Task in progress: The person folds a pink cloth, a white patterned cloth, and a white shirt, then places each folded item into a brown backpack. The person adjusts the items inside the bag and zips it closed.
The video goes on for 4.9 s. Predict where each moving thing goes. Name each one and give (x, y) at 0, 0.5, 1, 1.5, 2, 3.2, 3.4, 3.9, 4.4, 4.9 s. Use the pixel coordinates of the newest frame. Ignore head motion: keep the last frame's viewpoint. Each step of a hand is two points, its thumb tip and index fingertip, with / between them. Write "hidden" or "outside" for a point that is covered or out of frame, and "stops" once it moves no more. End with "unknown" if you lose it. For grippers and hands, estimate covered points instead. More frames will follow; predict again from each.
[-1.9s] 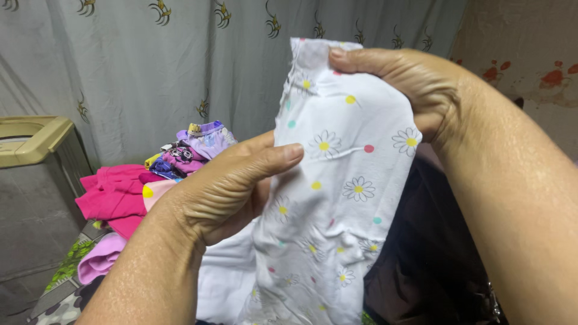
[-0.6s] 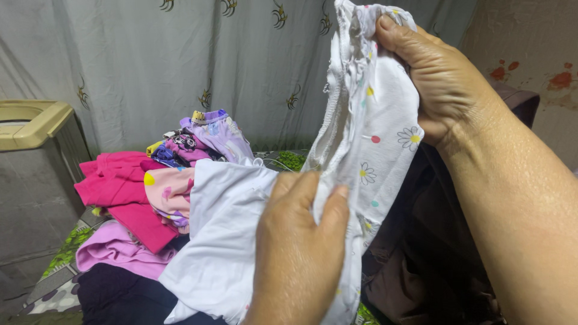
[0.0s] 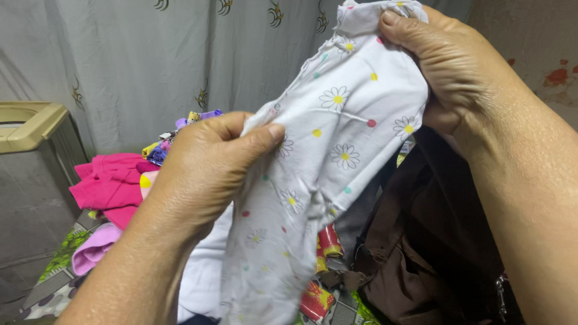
white daisy-patterned cloth: (312, 162) (317, 163) (292, 178) (297, 186) (309, 180) (312, 192) (308, 204) (293, 168) (334, 206) (310, 229)
left hand: (274, 133)/(279, 139) (275, 111)/(296, 114) (239, 99)/(247, 106) (257, 79)/(261, 80) (253, 79)/(257, 91) (282, 144)/(322, 157) (291, 145)/(319, 157) (280, 139)/(279, 130) (311, 152)/(308, 132) (295, 121)/(287, 145)
right hand: (385, 21)/(374, 16) (413, 7)/(356, 46) (354, 85)/(347, 91) (364, 88)/(354, 61) (376, 112)/(364, 115) (315, 126)/(293, 141) (301, 142)/(280, 156) (314, 135)/(302, 130) (334, 153)/(322, 157) (322, 149)/(302, 160)

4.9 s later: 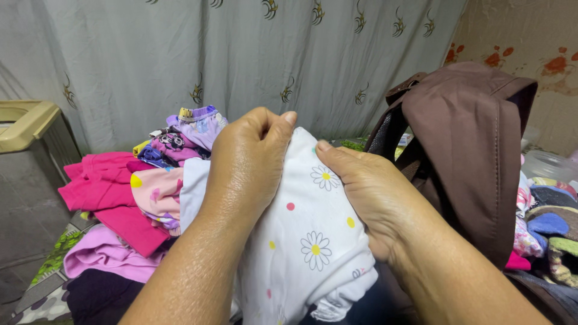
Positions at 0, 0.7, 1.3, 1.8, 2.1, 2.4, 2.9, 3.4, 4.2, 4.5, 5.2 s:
white daisy-patterned cloth: (307, 226) (331, 191) (316, 171) (330, 200) (318, 198) (321, 198) (296, 136) (312, 190) (290, 160) (302, 164) (295, 168)
left hand: (290, 115)/(283, 140) (308, 157)/(323, 158) (329, 174)/(304, 138) (300, 141)/(302, 134) (284, 157)/(284, 140) (295, 158)/(285, 136) (295, 149)/(283, 131) (288, 167)/(274, 150) (296, 178)/(265, 129) (306, 182)/(277, 129) (296, 175)/(256, 130)
right hand: (319, 144)/(298, 156) (332, 134)/(311, 148) (317, 152)/(309, 157) (319, 140)/(304, 157) (326, 146)/(301, 153) (310, 153)/(298, 162) (308, 148)/(286, 167) (308, 143)/(288, 155) (306, 137)/(285, 160) (313, 150)/(296, 164) (312, 150)/(296, 150)

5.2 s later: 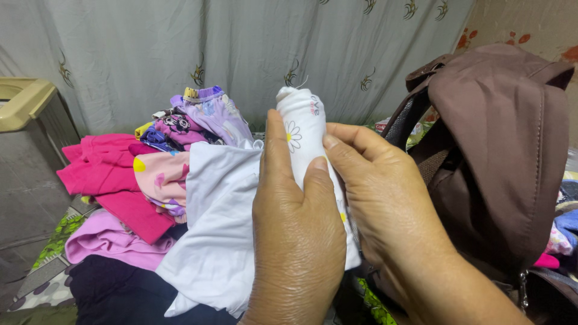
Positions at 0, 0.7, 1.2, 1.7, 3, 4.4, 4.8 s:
white daisy-patterned cloth: (312, 153) (337, 182) (392, 177) (572, 150) (563, 149) (521, 144) (535, 136)
left hand: (315, 161)/(270, 111) (318, 135)/(295, 101) (375, 119)/(352, 82) (572, 60)/(529, 48) (498, 158)/(497, 128) outside/(490, 162) (555, 163)/(512, 129)
right hand: (331, 134)/(311, 134) (350, 116)/(315, 124) (399, 104)/(352, 117) outside/(549, 83) outside/(553, 130) (521, 124)/(511, 107) (546, 129)/(524, 107)

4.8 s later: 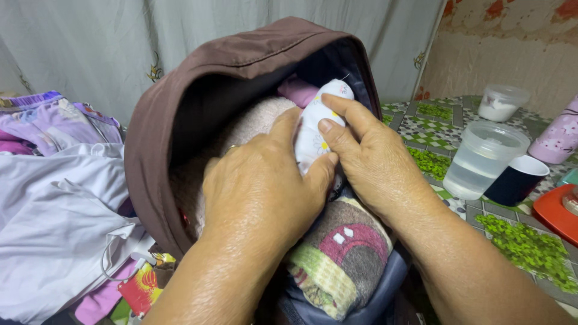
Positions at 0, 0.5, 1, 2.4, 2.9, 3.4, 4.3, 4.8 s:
white daisy-patterned cloth: (318, 131) (313, 139) (318, 141) (317, 134) (322, 133) (327, 136) (294, 161) (294, 161)
left hand: (325, 163)/(294, 123) (274, 178)/(290, 145) (329, 191)/(299, 144) (323, 183)/(318, 125) (340, 179)/(322, 119) (333, 178)/(315, 127) (58, 169)/(93, 147) (57, 228)/(43, 210)
right hand: (320, 122)/(323, 95) (326, 147)/(328, 112) (327, 143)/(327, 127) (337, 126)/(355, 93) (328, 125)/(323, 111) (331, 130)/(347, 113) (83, 130)/(80, 122) outside

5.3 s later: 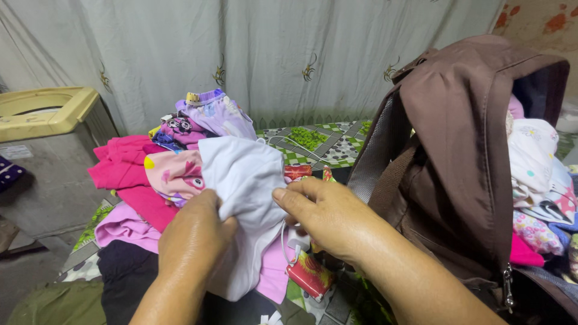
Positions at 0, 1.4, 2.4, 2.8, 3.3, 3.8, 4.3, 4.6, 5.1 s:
plain white shirt: (244, 203) (300, 202) (320, 188) (314, 186) (271, 198) (261, 173) (258, 174) (252, 174) (247, 207)
left hand: (233, 221)/(216, 210) (212, 184)/(233, 187) (209, 212)/(204, 198) (221, 140)/(294, 145) (245, 137)/(293, 126) (133, 129)/(194, 116) (144, 122)/(176, 135) (151, 133)/(150, 148) (176, 121)/(187, 134)
right hand: (273, 194)/(282, 202) (327, 136)/(299, 154) (365, 94)/(330, 108) (362, 86)/(313, 104) (274, 156)/(286, 130) (389, 84)/(373, 85) (400, 81)/(374, 82) (398, 82)/(369, 82) (330, 149)/(320, 157)

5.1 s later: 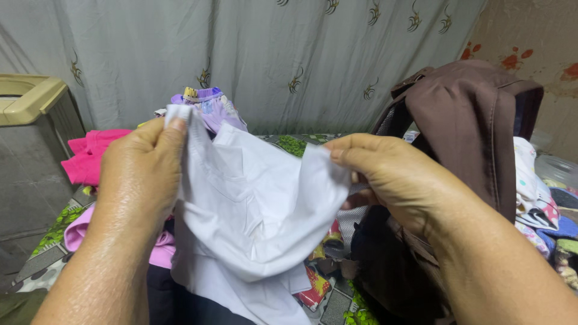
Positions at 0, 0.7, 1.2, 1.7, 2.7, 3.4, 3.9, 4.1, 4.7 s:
plain white shirt: (253, 208) (265, 215) (305, 213) (300, 188) (276, 179) (271, 225) (257, 250) (252, 250) (245, 228)
left hand: (183, 117)/(190, 132) (265, 107)/(261, 112) (315, 153)/(284, 150) (262, 130)/(275, 140) (207, 162)/(223, 154) (236, 184)/(208, 159) (238, 263)/(200, 247) (234, 258)/(204, 232) (226, 123)/(229, 128)
right hand: (335, 154)/(323, 161) (279, 119)/(278, 121) (294, 90)/(294, 86) (334, 64)/(333, 64) (373, 29)/(364, 32) (333, 130)/(326, 132) (282, 209)/(294, 209) (274, 243)/(283, 211) (278, 183)/(278, 187)

